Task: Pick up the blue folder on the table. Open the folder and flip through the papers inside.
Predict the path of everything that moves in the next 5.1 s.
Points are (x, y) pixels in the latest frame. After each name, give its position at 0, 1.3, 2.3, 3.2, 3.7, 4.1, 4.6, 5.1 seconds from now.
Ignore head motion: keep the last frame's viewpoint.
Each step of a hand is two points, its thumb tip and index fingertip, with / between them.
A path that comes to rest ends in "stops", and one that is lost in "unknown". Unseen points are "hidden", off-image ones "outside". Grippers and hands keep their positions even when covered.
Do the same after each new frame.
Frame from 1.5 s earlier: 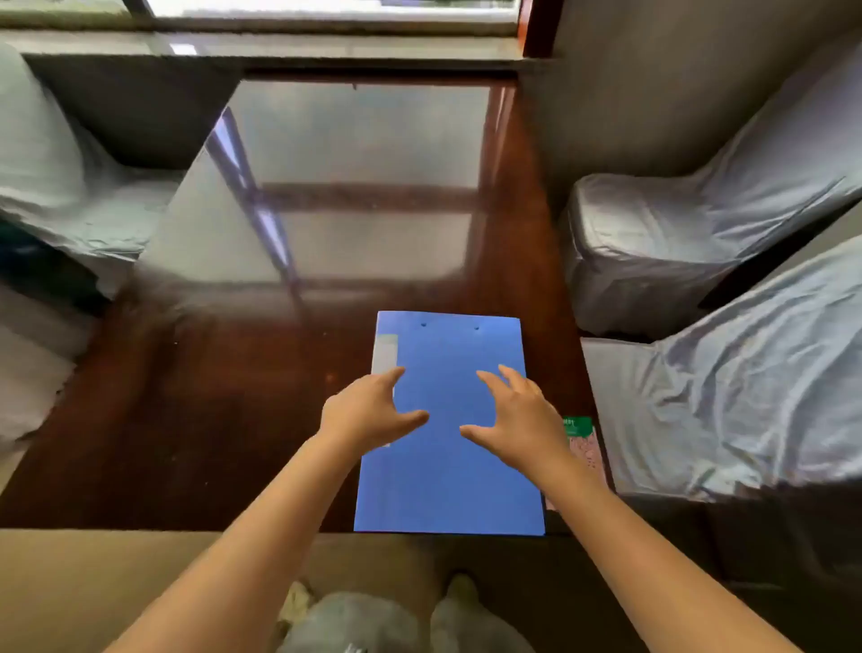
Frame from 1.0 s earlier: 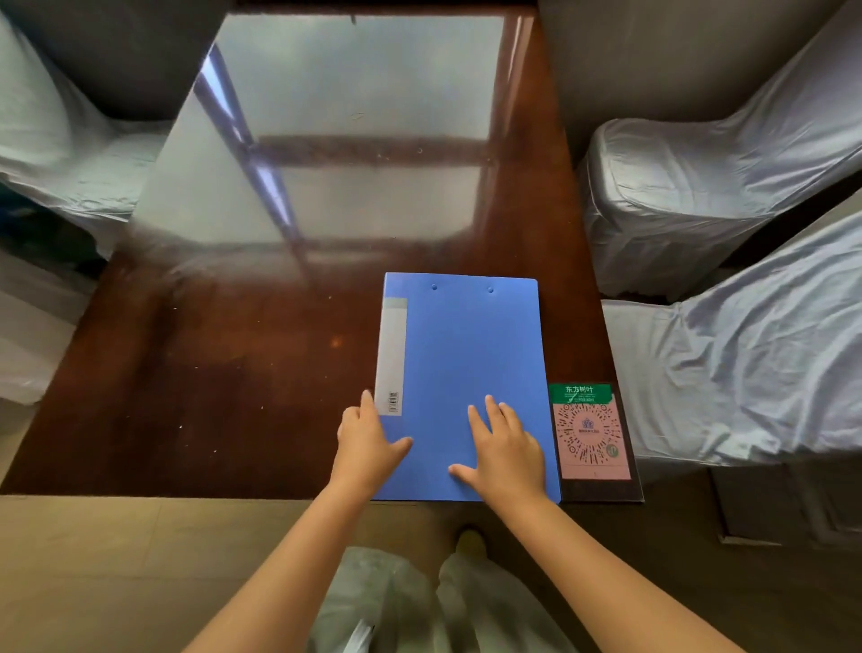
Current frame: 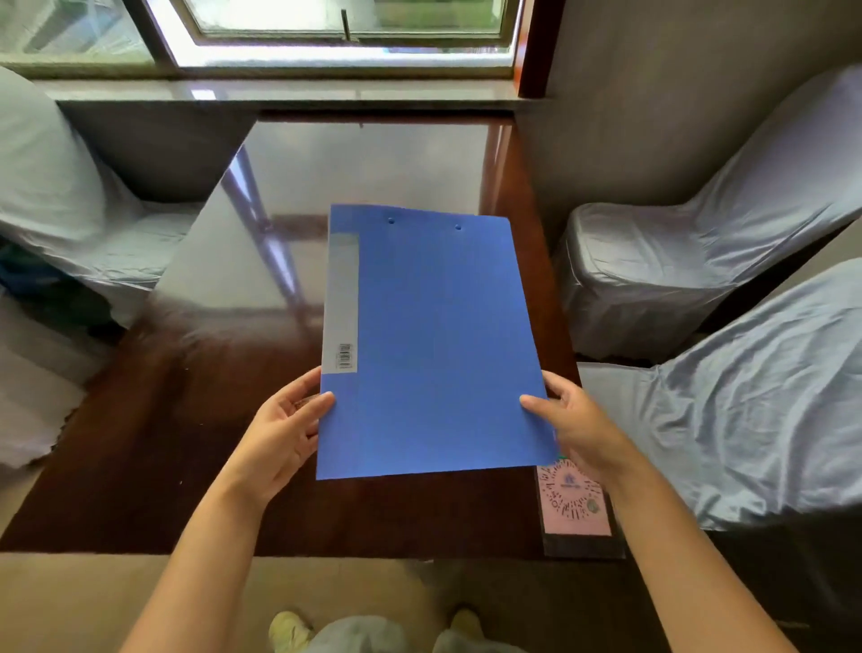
blue plastic folder: (428, 342) (468, 291) (444, 258) (412, 252) (399, 248) (398, 243) stops
clipped paper menu pages: hidden (609, 292) (591, 261) (572, 252) (574, 244) (543, 223) (470, 229) (464, 228)
left hand: (334, 396)/(343, 364) (420, 359)/(420, 371) (409, 382)/(398, 376) (404, 389)/(396, 379) (416, 388)/(408, 360) (420, 384)/(414, 369) (410, 393)/(395, 365) (399, 389)/(382, 356)
right hand: (515, 395)/(512, 367) (713, 350)/(727, 294) (678, 358)/(687, 312) (707, 319)/(714, 315) (571, 294)/(574, 247) (445, 310)/(437, 272) (637, 301)/(668, 244) (700, 343)/(700, 294)

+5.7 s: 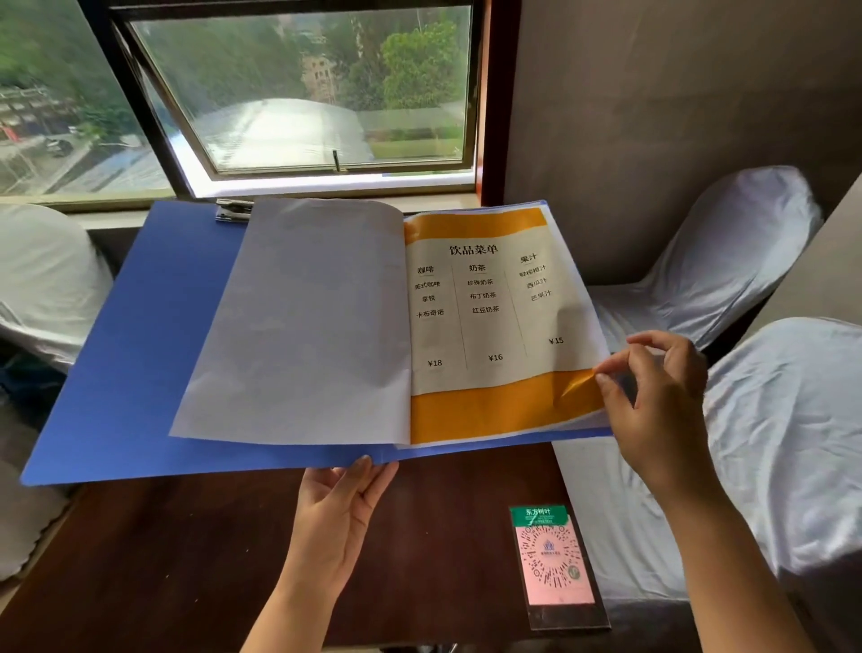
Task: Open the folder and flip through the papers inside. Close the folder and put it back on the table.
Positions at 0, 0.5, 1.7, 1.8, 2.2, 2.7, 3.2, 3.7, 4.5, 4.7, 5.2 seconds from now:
blue plastic folder: (350, 334) (346, 334) (346, 326) (352, 326) (343, 328) (342, 330) (337, 337) (336, 336) (340, 322) (362, 326) (434, 335)
clipped paper menu pages: (409, 323) (411, 327) (401, 320) (405, 319) (394, 321) (392, 318) (394, 327) (380, 325) (376, 326) (390, 338) hidden
left hand: (363, 463)/(349, 435) (369, 465)/(351, 439) (356, 467)/(340, 441) (359, 467)/(344, 440) (355, 463)/(337, 435) (356, 462)/(339, 424) (362, 461)/(349, 425) (341, 460)/(324, 436) (291, 422)/(318, 395) (319, 421)/(334, 419) (320, 417)/(341, 408)
right hand: (597, 376)/(606, 372) (486, 369)/(464, 346) (602, 409)/(589, 370) (599, 395)/(591, 380) (593, 339)/(589, 333) (404, 373)/(343, 329) (372, 402)/(369, 342) (546, 362)/(554, 324) (545, 389)/(542, 344) (540, 391)/(534, 347) (567, 343)/(525, 329)

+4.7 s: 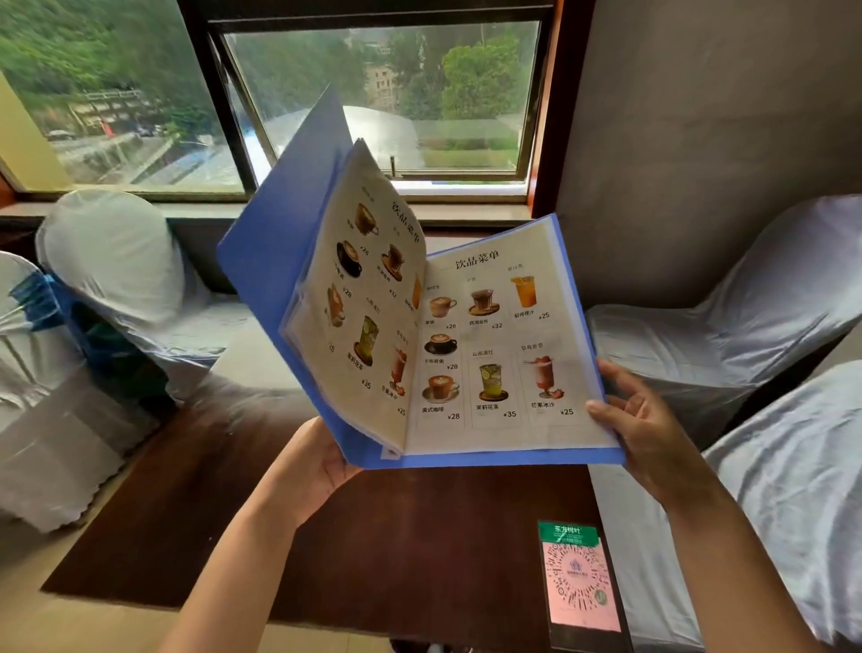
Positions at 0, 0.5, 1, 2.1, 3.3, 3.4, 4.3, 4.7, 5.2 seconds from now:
blue plastic folder: (411, 323) (480, 338) (470, 360) (441, 493) (454, 510) stops
left hand: (364, 408)/(379, 408) (367, 404)/(387, 398) (367, 419)/(374, 410) (386, 582)/(378, 527) (396, 651)/(412, 600) stops
right hand: (583, 403)/(579, 359) (616, 357)/(573, 340) (563, 407)/(557, 393) (488, 616)/(496, 558) outside/(505, 611) outside/(507, 612) outside/(512, 613) outside/(515, 608) outside/(517, 609)

